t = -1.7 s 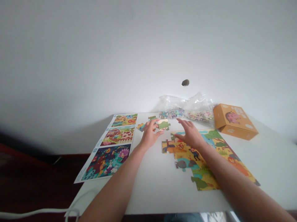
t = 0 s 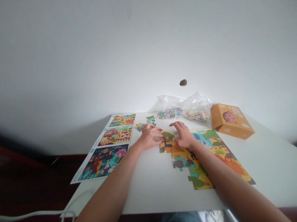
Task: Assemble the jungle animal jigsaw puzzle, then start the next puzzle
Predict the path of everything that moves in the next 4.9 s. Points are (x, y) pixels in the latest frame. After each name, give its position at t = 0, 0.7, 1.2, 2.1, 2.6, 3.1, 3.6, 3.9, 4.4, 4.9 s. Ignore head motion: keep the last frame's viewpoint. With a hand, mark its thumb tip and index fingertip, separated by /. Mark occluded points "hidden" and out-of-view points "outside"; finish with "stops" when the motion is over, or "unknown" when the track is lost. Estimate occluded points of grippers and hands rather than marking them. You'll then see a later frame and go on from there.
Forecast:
green tree puzzle piece: (168, 136) (167, 137) (168, 137) (170, 136) (168, 132) (164, 131) (160, 131) stops
partly assembled jungle puzzle: (205, 158) (205, 158) (205, 158) (202, 155) (194, 150) (193, 150) (192, 149) stops
left hand: (161, 140)/(164, 139) (161, 140)/(164, 139) (161, 140)/(164, 139) (165, 141)/(165, 138) (163, 135)/(163, 135) (160, 134)/(162, 135) (158, 133)/(159, 136) (158, 133)/(158, 137) (145, 129)/(142, 125) (142, 129)/(141, 125)
right hand: (178, 139)/(170, 127) (177, 140)/(169, 130) (176, 140)/(167, 128) (187, 161)/(173, 141) (182, 159)/(169, 135) (176, 155)/(166, 134) (174, 153)/(166, 134) (171, 146)/(169, 132) (170, 150)/(166, 135) (170, 150)/(166, 135)

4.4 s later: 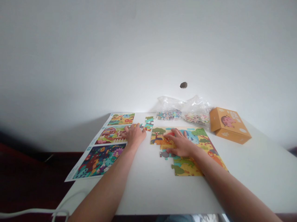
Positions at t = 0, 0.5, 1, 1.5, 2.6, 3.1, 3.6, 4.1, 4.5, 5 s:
teal and red puzzle piece: (148, 127) (148, 127) (149, 128) (148, 125) (163, 134) (169, 126) (171, 125) (170, 126) (171, 133) (170, 133)
left hand: (143, 130)/(141, 125) (140, 130)/(140, 125) (147, 132)/(150, 125) (146, 127)/(147, 118) (160, 130)/(160, 129) (151, 126)/(153, 125) (137, 128)/(138, 125) (144, 129)/(145, 127) (143, 130)/(145, 127) (144, 130)/(142, 123)
right hand: (167, 152)/(164, 137) (167, 152)/(164, 136) (168, 152)/(165, 137) (168, 151)/(165, 137) (168, 140)/(165, 128) (172, 132)/(175, 120) (173, 131)/(177, 120) (172, 131)/(176, 121) (171, 137)/(176, 129) (173, 138)/(174, 130)

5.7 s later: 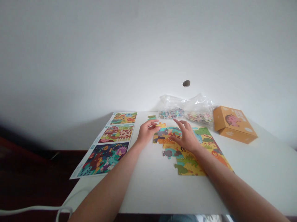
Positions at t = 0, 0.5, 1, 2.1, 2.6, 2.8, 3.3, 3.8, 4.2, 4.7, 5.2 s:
yellow and blue puzzle piece: (162, 129) (166, 131) (168, 127) stops
left hand: (160, 127)/(158, 122) (164, 130)/(162, 128) (163, 127)/(162, 129) (163, 128)/(164, 130) (163, 127)/(163, 130) (163, 128)/(164, 129) (162, 128)/(163, 130) (162, 127)/(163, 129) (162, 128)/(164, 120) stops

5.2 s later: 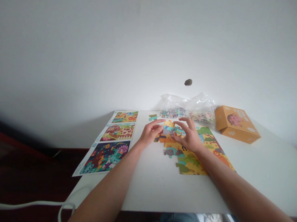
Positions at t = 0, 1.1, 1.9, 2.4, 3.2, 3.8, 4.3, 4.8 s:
yellow and blue puzzle piece: (169, 127) (167, 130) (166, 130) (160, 147) stops
left hand: (164, 127)/(165, 121) (165, 128)/(164, 124) (159, 126)/(160, 118) (157, 128)/(159, 125) (155, 135)/(161, 140) stops
right hand: (172, 136)/(174, 123) (171, 138)/(172, 124) (169, 139)/(172, 126) (163, 154)/(164, 141) (164, 156)/(162, 142) stops

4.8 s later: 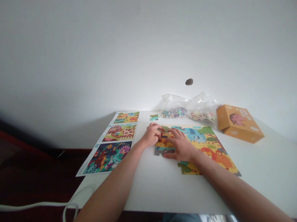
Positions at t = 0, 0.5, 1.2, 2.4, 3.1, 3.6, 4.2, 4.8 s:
left hand: (157, 135)/(162, 141) (158, 136)/(162, 141) (158, 135)/(162, 141) (157, 137)/(161, 143) (157, 137)/(161, 142) (157, 137)/(161, 143) (154, 132)/(160, 125) (157, 129)/(156, 123)
right hand: (165, 157)/(163, 142) (165, 157)/(163, 144) (164, 157)/(163, 143) (166, 156)/(163, 142) (172, 151)/(161, 143) (174, 151)/(161, 145) (168, 155)/(163, 149) (180, 135)/(179, 128)

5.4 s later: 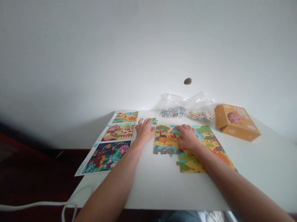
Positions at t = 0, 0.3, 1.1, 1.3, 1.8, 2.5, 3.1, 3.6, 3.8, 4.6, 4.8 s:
green and turquoise puzzle piece: (153, 121) (152, 123) (151, 122) (160, 125) (168, 130) (169, 126) stops
left hand: (153, 127)/(153, 120) (154, 127)/(152, 124) (150, 124)/(151, 115) (158, 124)/(156, 118) (164, 131)/(161, 129) (164, 129)/(163, 125) (162, 126)/(164, 123) (162, 126)/(164, 123) (162, 126)/(165, 123) stops
right hand: (179, 136)/(175, 129) (177, 137)/(174, 129) (176, 136)/(174, 129) (174, 137)/(173, 126) (172, 132)/(172, 134) (171, 134)/(173, 121) stops

